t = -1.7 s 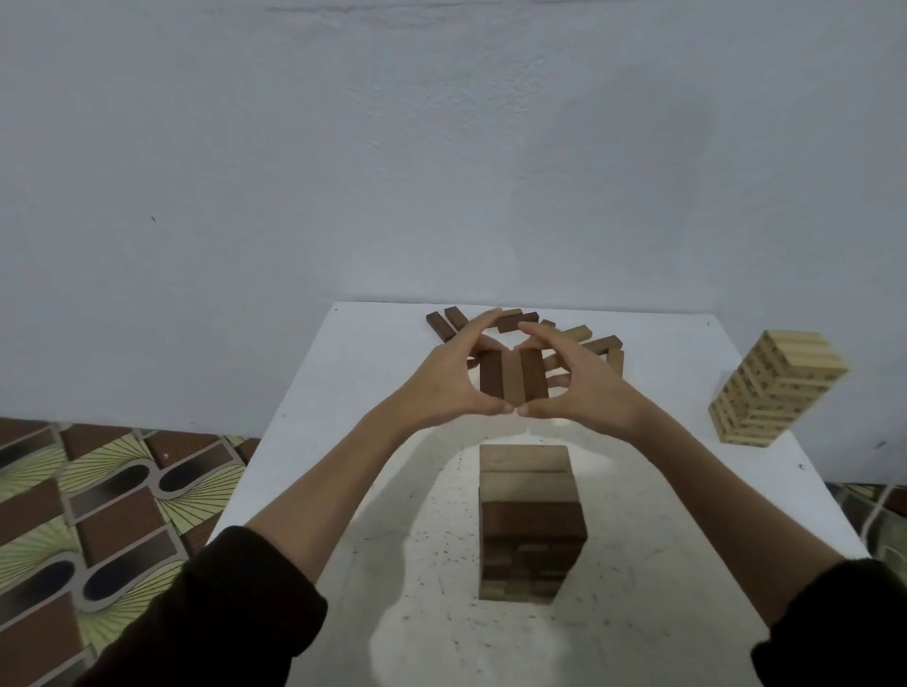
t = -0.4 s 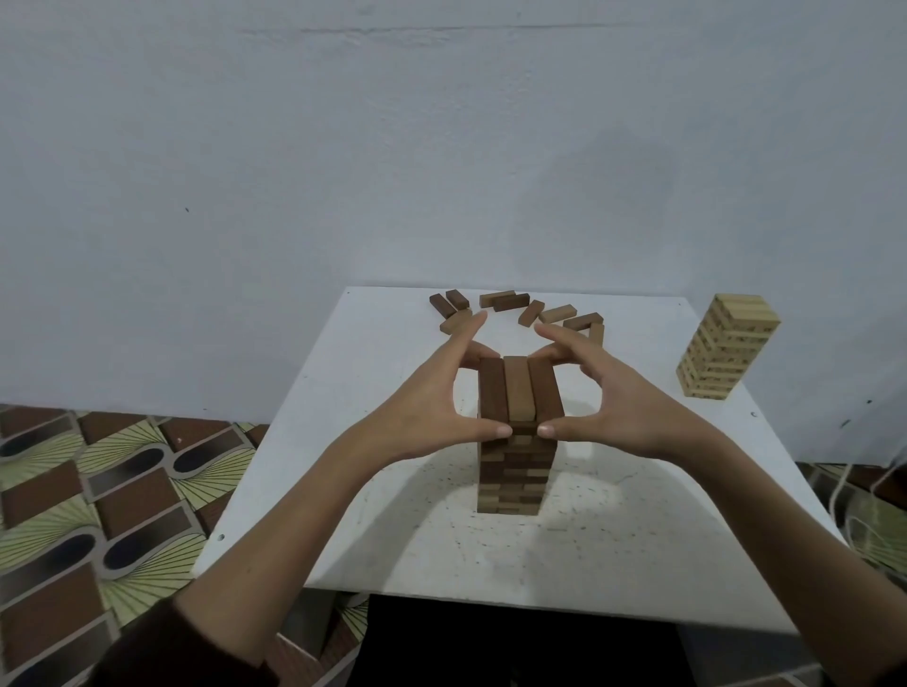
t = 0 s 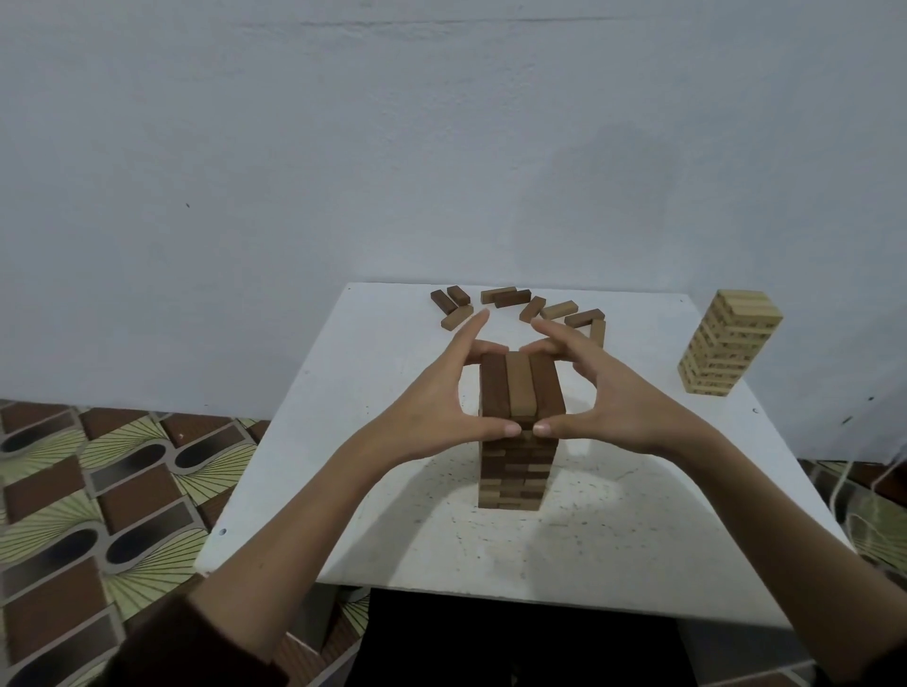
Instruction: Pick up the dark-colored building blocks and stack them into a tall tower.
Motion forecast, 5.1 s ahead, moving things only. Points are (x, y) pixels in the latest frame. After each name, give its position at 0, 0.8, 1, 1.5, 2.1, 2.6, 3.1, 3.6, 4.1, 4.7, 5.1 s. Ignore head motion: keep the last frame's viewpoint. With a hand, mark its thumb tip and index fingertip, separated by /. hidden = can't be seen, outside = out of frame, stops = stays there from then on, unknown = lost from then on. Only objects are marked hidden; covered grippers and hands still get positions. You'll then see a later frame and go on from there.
set of three wooden blocks (light, brown, light): (584, 317) (584, 317) (584, 317) (584, 317) (584, 317) (584, 317) (579, 315) (561, 309) (516, 355) (512, 365) (511, 367)
left hand: (519, 424)/(488, 312) (521, 424)/(485, 320) (531, 426)/(485, 319) (504, 370)/(484, 350) (490, 366)/(510, 353) (458, 363)/(465, 367) (478, 362)/(483, 355) (487, 353)/(494, 344) (511, 369)/(496, 332) (510, 388)/(497, 335) (509, 389)/(501, 338)
right hand: (525, 424)/(528, 319) (521, 423)/(527, 322) (519, 432)/(533, 319) (538, 369)/(534, 340) (550, 358)/(514, 350) (574, 360)/(573, 348) (578, 345)/(596, 318) (539, 322)/(550, 311) (522, 371)/(503, 341) (513, 386)/(517, 330) (514, 389)/(518, 332)

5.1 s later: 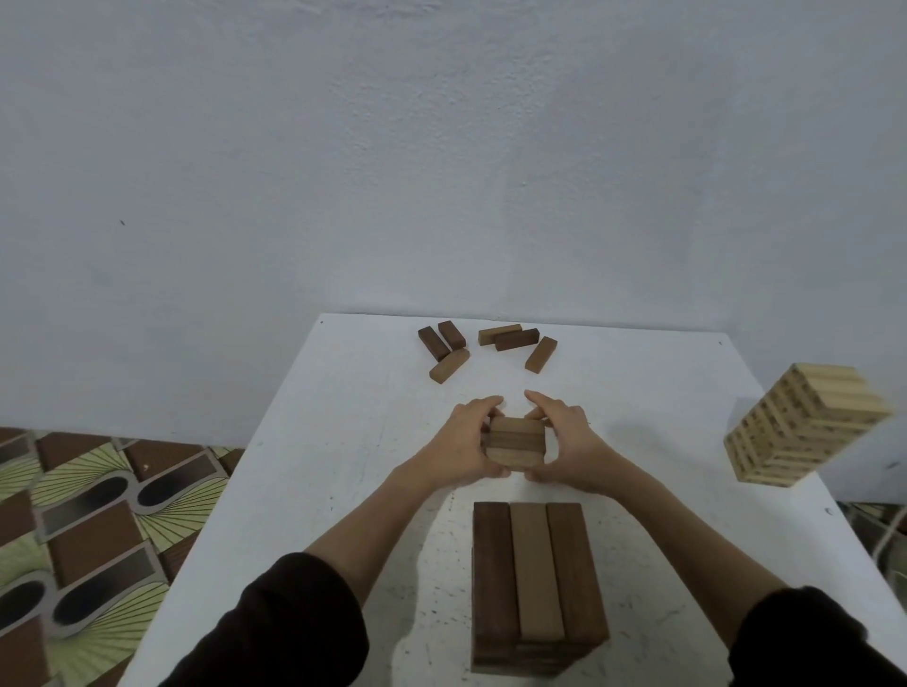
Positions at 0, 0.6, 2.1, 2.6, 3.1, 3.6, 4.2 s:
set of three wooden blocks (light, brown, light): (516, 442) (525, 405) (542, 582) (541, 570) stops
left hand: (513, 472)/(503, 400) (522, 445)/(491, 327) (547, 645)/(488, 442) unknown
right hand: (520, 470)/(524, 391) (530, 444)/(547, 325) (542, 650)/(566, 456) unknown

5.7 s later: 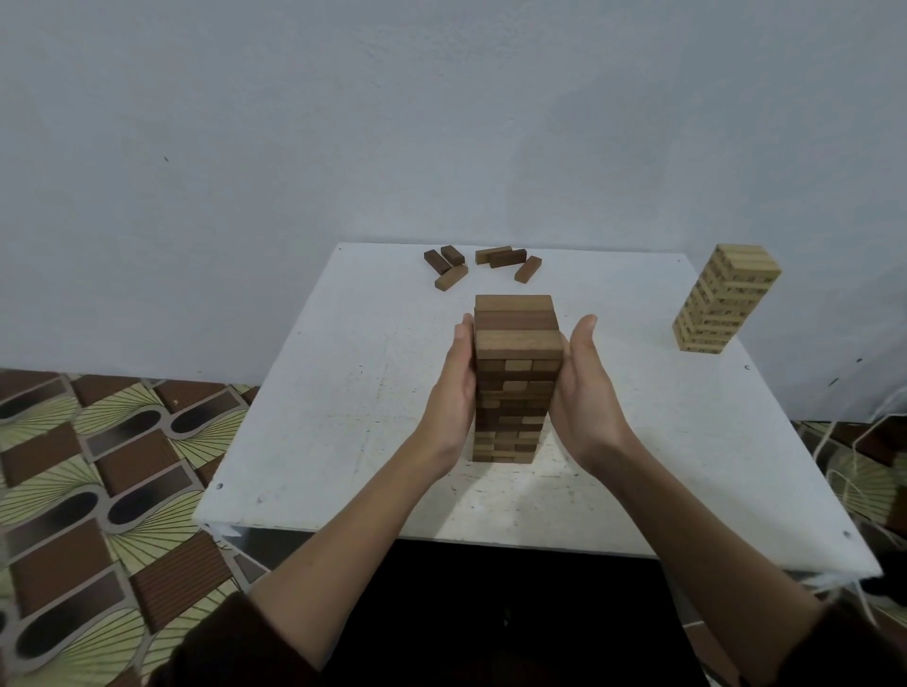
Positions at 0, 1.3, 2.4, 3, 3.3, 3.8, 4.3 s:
left hand: (461, 325)/(506, 312) (511, 405)/(469, 298) (513, 407)/(472, 306) (513, 409)/(475, 316) (512, 409)/(478, 318) (510, 416)/(474, 325) (501, 429)/(479, 335)
right hand: (580, 318)/(508, 314) (517, 402)/(543, 292) (513, 409)/(529, 309) (515, 411)/(530, 315) (513, 408)/(526, 318) (512, 414)/(523, 326) (514, 426)/(523, 334)

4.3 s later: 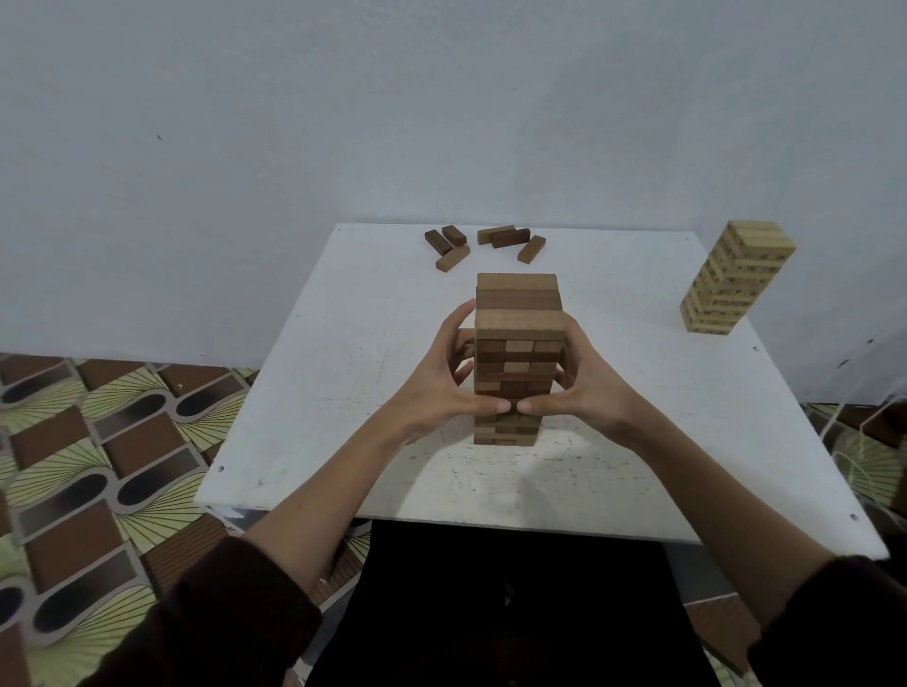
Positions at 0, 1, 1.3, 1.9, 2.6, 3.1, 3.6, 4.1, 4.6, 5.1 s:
left hand: (502, 412)/(480, 316) (505, 415)/(478, 328) (505, 418)/(477, 329) (506, 423)/(478, 336) (508, 427)/(476, 340) (501, 436)/(475, 348) (506, 448)/(484, 354) (509, 445)/(480, 353) (507, 445)/(480, 350) (497, 447)/(483, 348)
right hand: (516, 408)/(526, 315) (510, 415)/(526, 327) (504, 419)/(524, 330) (507, 421)/(522, 334) (503, 425)/(518, 337) (505, 434)/(518, 348) (504, 440)/(515, 351) (506, 439)/(518, 353) (506, 443)/(521, 352) (502, 445)/(517, 348)

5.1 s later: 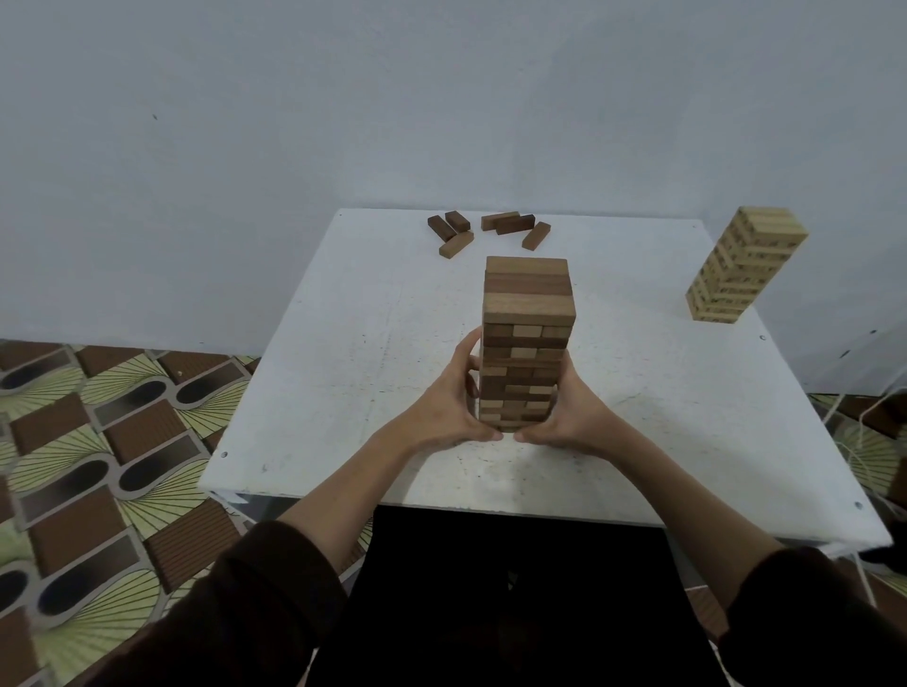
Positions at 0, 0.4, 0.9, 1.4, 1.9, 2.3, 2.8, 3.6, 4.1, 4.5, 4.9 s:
light brown wooden block: (497, 220) (497, 220) (497, 220) (497, 220) (497, 220) (502, 212) (496, 240) (497, 272) (485, 254) (492, 262) (499, 269)
dark brown wooden block: (516, 224) (516, 224) (516, 224) (516, 224) (516, 224) (512, 225) (526, 257) (514, 271) (535, 273) (527, 271) (517, 273)
reddish-brown wooden block: (536, 237) (536, 237) (536, 237) (536, 237) (536, 237) hidden hidden (538, 285) (557, 279) (550, 272) (532, 274)
left hand: (502, 434)/(488, 334) (506, 435)/(487, 335) (489, 438)/(488, 341) (449, 342)/(457, 320) (457, 261)/(470, 234) (489, 221)/(502, 200) (498, 247)/(497, 240) (505, 281)/(506, 270) (535, 291)/(537, 260) (534, 294)/(527, 222) (509, 295)/(503, 235)
right hand: (507, 432)/(523, 334) (507, 429)/(526, 336) (522, 439)/(526, 340) (552, 337)/(537, 320) (555, 247)/(525, 217) (528, 240)/(518, 218) (554, 276)/(531, 266) (533, 295)/(510, 276) (556, 294)/(545, 278) (544, 296)/(539, 251) (528, 297)/(519, 252)

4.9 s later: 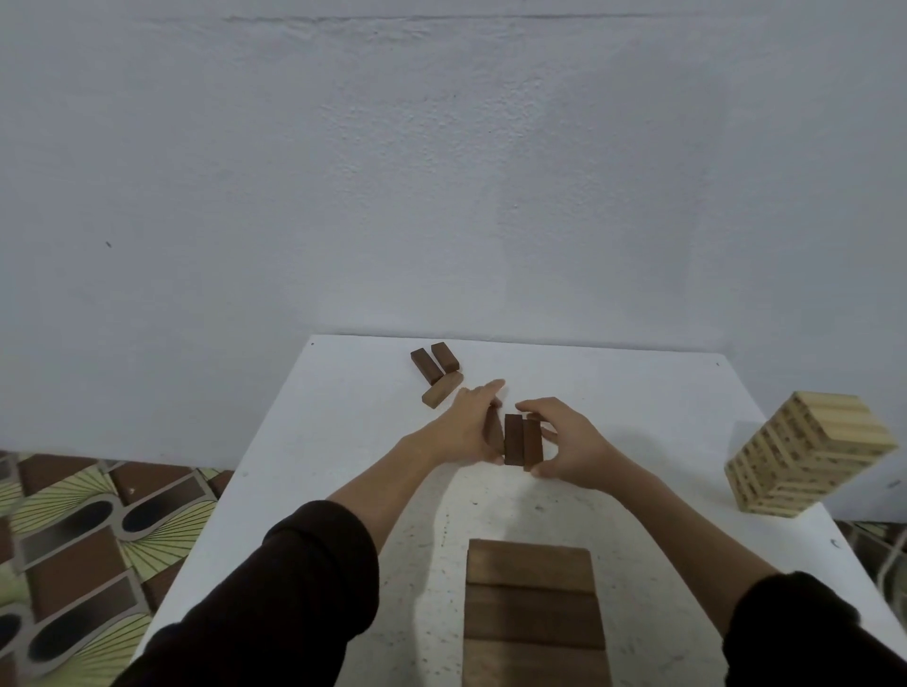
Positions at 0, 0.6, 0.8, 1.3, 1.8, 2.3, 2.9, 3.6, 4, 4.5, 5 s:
light brown wooden block: (493, 429) (495, 435) (494, 437) (491, 398) (495, 646) outside outside outside outside stops
dark brown wooden block: (514, 439) (513, 439) (512, 442) (516, 399) (547, 563) (537, 637) (536, 630) (536, 617) (536, 629) stops
reddish-brown wooden block: (533, 442) (531, 441) (530, 442) (542, 407) outside outside outside outside outside stops
left hand: (505, 463)/(498, 381) (510, 472)/(504, 387) (509, 472)/(503, 390) (512, 439)/(501, 316) (542, 602)/(540, 358) outside/(510, 446) outside/(493, 452) (527, 668)/(492, 452) (473, 514)/(453, 457) unknown
right hand: (530, 469)/(517, 408) (520, 467)/(519, 398) (518, 464)/(517, 399) (521, 438)/(518, 334) (554, 605)/(534, 415) outside/(541, 475) outside/(551, 468) (546, 680)/(547, 475) (586, 681)/(584, 459) (630, 577)/outside outside/(562, 497)

